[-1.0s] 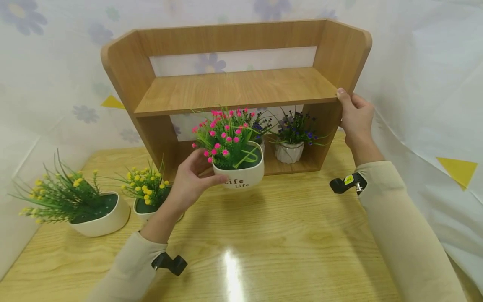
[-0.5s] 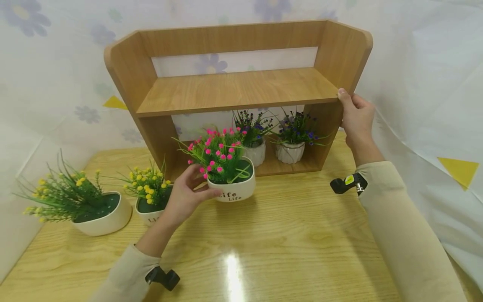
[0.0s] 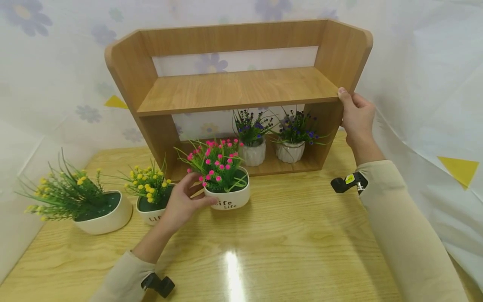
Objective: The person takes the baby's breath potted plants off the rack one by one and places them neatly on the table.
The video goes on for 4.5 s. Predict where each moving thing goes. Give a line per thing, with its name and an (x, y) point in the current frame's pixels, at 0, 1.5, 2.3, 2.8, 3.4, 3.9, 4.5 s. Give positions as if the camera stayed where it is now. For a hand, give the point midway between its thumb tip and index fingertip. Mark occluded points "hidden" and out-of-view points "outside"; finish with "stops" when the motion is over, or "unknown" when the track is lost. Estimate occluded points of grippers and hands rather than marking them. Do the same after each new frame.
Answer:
pink flowers in white oval pot: (224, 180) (223, 191) stops
left hand: (214, 186) (212, 196) (213, 197) (212, 198) (206, 205) (198, 210) (170, 189)

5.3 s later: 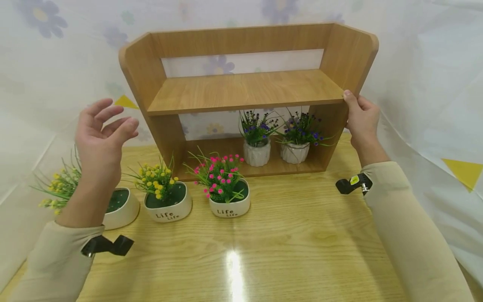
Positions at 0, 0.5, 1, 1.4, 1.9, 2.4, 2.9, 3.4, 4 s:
left hand: (127, 110) (140, 91) (148, 89) stops
right hand: (346, 96) (345, 97) (345, 97) (345, 97) (344, 97) (349, 89) (348, 98) (317, 126) (287, 149)

